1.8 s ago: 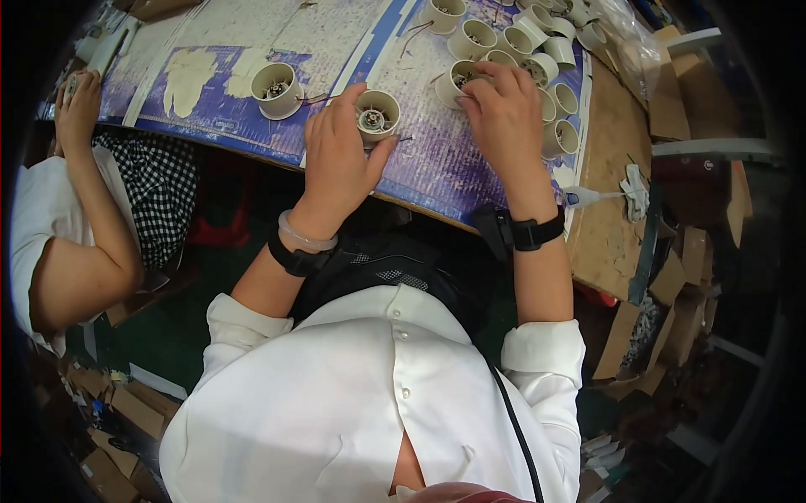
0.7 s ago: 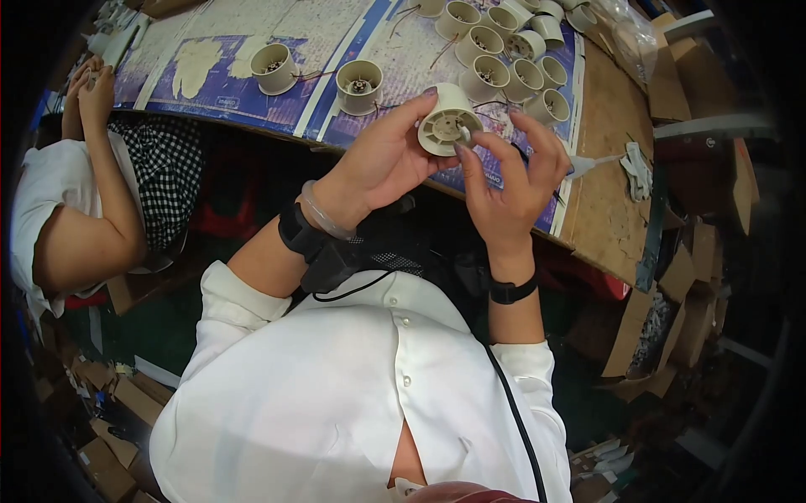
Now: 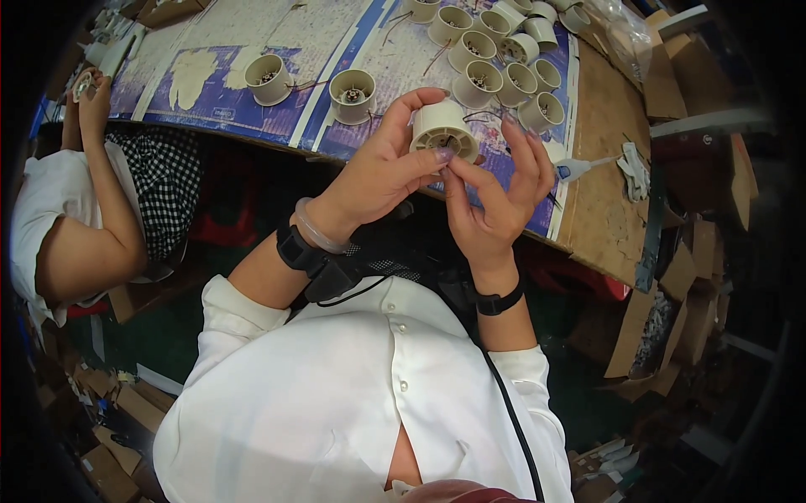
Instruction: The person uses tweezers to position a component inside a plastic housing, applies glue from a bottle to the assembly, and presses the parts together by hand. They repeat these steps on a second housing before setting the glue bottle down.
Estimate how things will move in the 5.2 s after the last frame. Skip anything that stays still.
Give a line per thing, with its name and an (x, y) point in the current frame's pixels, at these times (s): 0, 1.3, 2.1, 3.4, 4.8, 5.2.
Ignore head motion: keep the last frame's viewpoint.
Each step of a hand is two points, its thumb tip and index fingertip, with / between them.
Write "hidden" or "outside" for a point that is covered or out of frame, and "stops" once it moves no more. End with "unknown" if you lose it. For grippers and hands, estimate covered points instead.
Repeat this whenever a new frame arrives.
cream plastic motor housing with wires: (443, 133) (440, 181) (438, 180) (432, 168) (420, 140) (436, 153)
left hand: (445, 150)/(445, 101) (432, 195)/(433, 179) (440, 191)/(424, 171) (434, 185)/(412, 166) (428, 162)/(413, 118) (439, 179)/(425, 119)
right hand: (450, 169)/(455, 160) (458, 193)/(465, 181) (450, 197)/(459, 195) (444, 197)/(449, 187) (435, 181)/(441, 172) (534, 185)/(537, 163)

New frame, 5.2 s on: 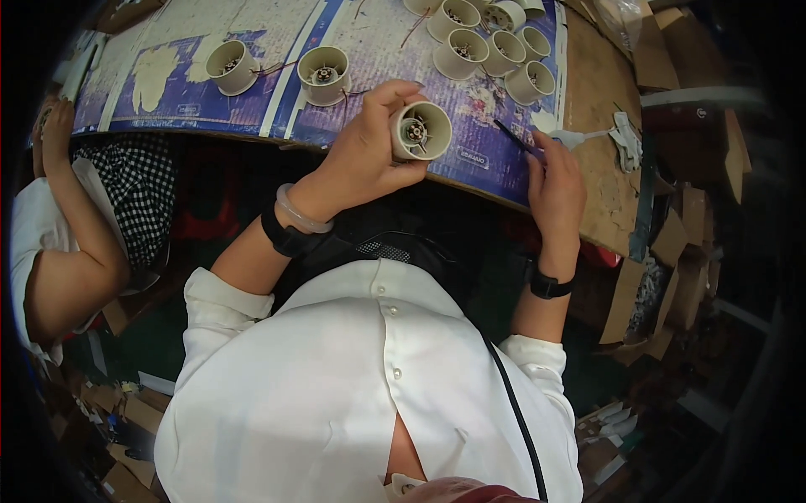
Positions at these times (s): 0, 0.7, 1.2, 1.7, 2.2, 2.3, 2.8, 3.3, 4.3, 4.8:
black tweezers: (520, 141) (525, 142) (494, 135) (495, 131) (493, 132) (490, 140) (487, 142) (501, 141) (491, 133) (492, 137)
left hand: (426, 157)/(407, 95) (409, 152)/(427, 104) (416, 152)/(424, 97) stops
right hand: (526, 159)/(529, 136) (496, 139)/(499, 134) (456, 135)/(464, 129) (455, 132)/(461, 125) (449, 132)/(459, 127) (447, 134)/(458, 128) (447, 135)/(456, 132) (454, 135)/(464, 132) (446, 131)/(456, 126) (447, 136)/(458, 129)

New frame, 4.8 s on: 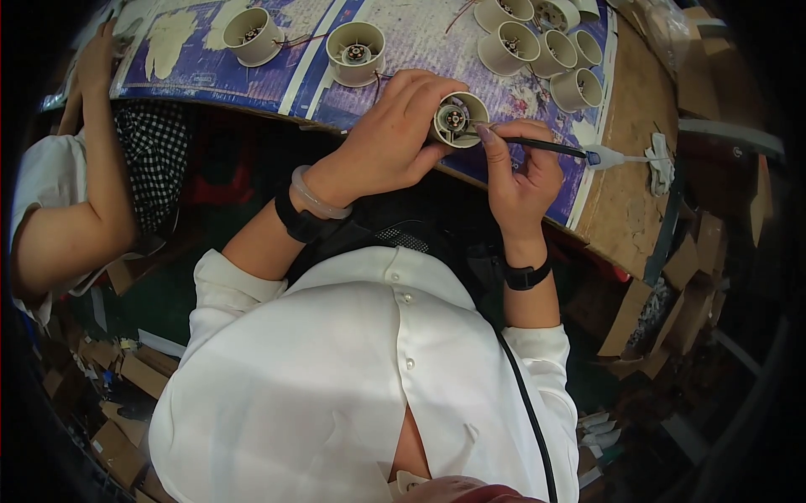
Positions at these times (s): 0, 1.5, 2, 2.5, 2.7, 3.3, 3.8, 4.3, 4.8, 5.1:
cream plastic motor housing with wires: hidden (462, 121) (431, 131) (394, 144) (329, 105) (308, 58) stops
cream plastic motor housing with wires: (509, 48) (509, 48) (509, 48) (509, 48) (509, 48) (504, 60) (454, 91) (466, 102) (467, 116) (457, 118)
black tweezers: (531, 143) (532, 152) (522, 153) (551, 141) (537, 146) (551, 165) (571, 194) stops
right hand: (482, 134)/(496, 128) (489, 139)/(500, 134) (482, 136)/(493, 134) (558, 158)/(565, 148) (552, 159)/(558, 145) (516, 69)/(524, 60) (524, 82)/(524, 65) (474, 128)/(489, 114) (463, 132)/(476, 121) (458, 135)/(470, 125)

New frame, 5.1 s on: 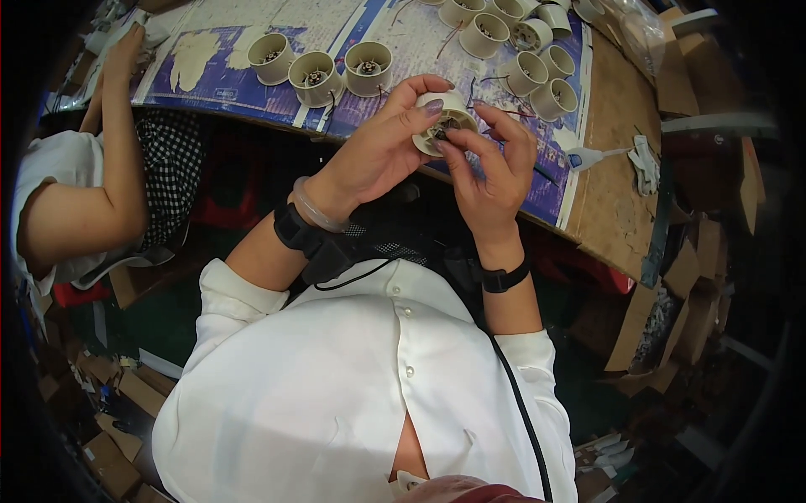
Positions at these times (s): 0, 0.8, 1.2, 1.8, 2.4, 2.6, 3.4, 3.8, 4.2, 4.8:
cream plastic motor housing with wires: (443, 124) (444, 120) (443, 131) (436, 123) (437, 131) (435, 131) (425, 141) (430, 144) (429, 143) (429, 130)
left hand: (425, 100)/(448, 85) (435, 136)/(444, 87) (436, 153)/(448, 102) (431, 148)/(441, 99) (429, 143)/(441, 99) (432, 148)/(440, 102) (442, 167)/(437, 147) (447, 174)/(445, 160) (439, 170)/(449, 165) (438, 152)/(437, 112)
right hand: (446, 143)/(455, 131) (442, 150)/(454, 141) (484, 120)/(487, 112) (481, 122)/(487, 119) (466, 120)/(472, 117) (466, 124)/(471, 118) (460, 168)/(470, 166) (470, 165)/(483, 156) (466, 161)/(467, 157) (459, 158)/(468, 144)

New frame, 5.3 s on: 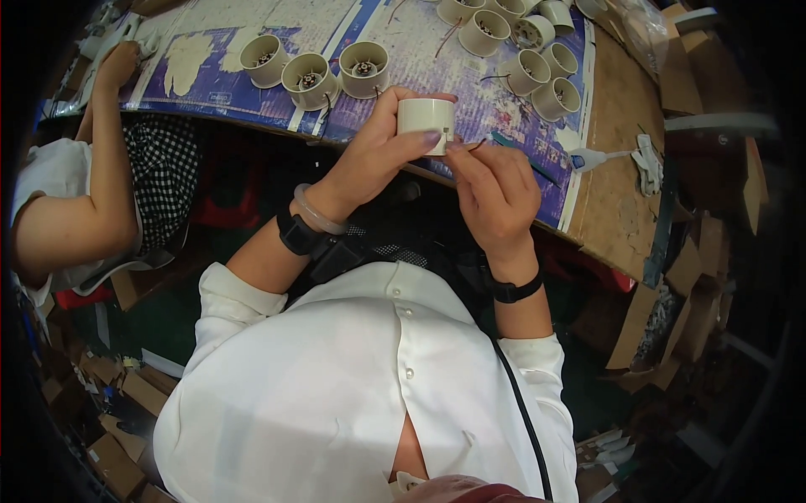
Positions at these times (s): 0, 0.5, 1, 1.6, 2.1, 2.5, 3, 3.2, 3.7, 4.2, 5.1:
cream plastic motor housing with wires: (426, 126) (438, 134) (443, 148) (443, 141) (443, 141) (444, 138) (443, 138) (442, 138) (439, 135) (415, 121) (421, 124)
black tweezers: (530, 163) (521, 153) (559, 151) (512, 150) (507, 149) (506, 155) (507, 155) (504, 154) (540, 153) (504, 144) (508, 144)
left hand: (437, 146)/(428, 104) (447, 158)/(434, 112) (437, 171)/(451, 121) (436, 167)/(454, 113) stops
right hand: (453, 158)/(453, 147) (545, 168)/(544, 151) (534, 146)/(535, 132) (474, 152)/(476, 143) (469, 147)/(471, 141) (471, 149)/(473, 145) (473, 149)/(476, 143) (470, 145)/(472, 141) (495, 145)/(502, 140) (523, 167)/(528, 158) (603, 155)/(586, 142)

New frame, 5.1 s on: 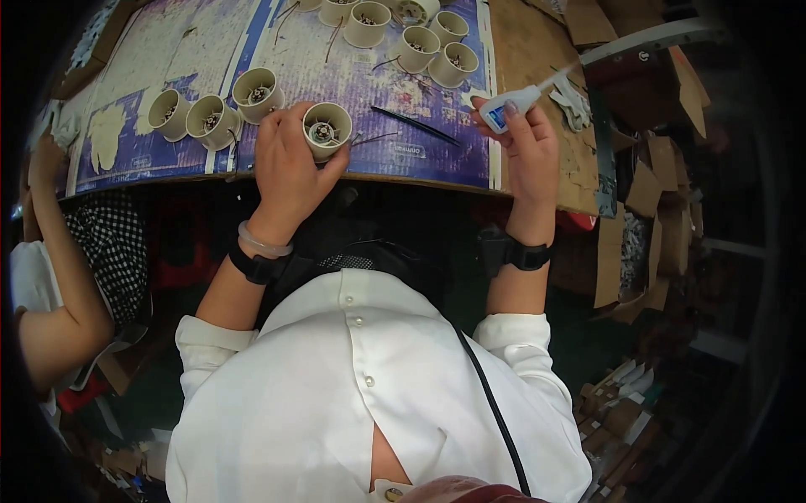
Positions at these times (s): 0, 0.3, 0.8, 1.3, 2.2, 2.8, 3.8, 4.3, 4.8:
cream plastic motor housing with wires: (325, 130) (334, 126) (329, 126) (337, 126) (336, 125) (343, 123) (343, 123) (337, 128) (341, 122)
white glue bottle with long nozzle: (508, 108) (521, 97) (661, 110) (681, 118) (725, 107) hidden hidden (646, 68) (513, 123)
right hand: (512, 103)/(492, 97) (526, 94)/(506, 79) (680, 134)/(653, 89) (699, 136)/(671, 84) (749, 131)/(714, 75) unknown

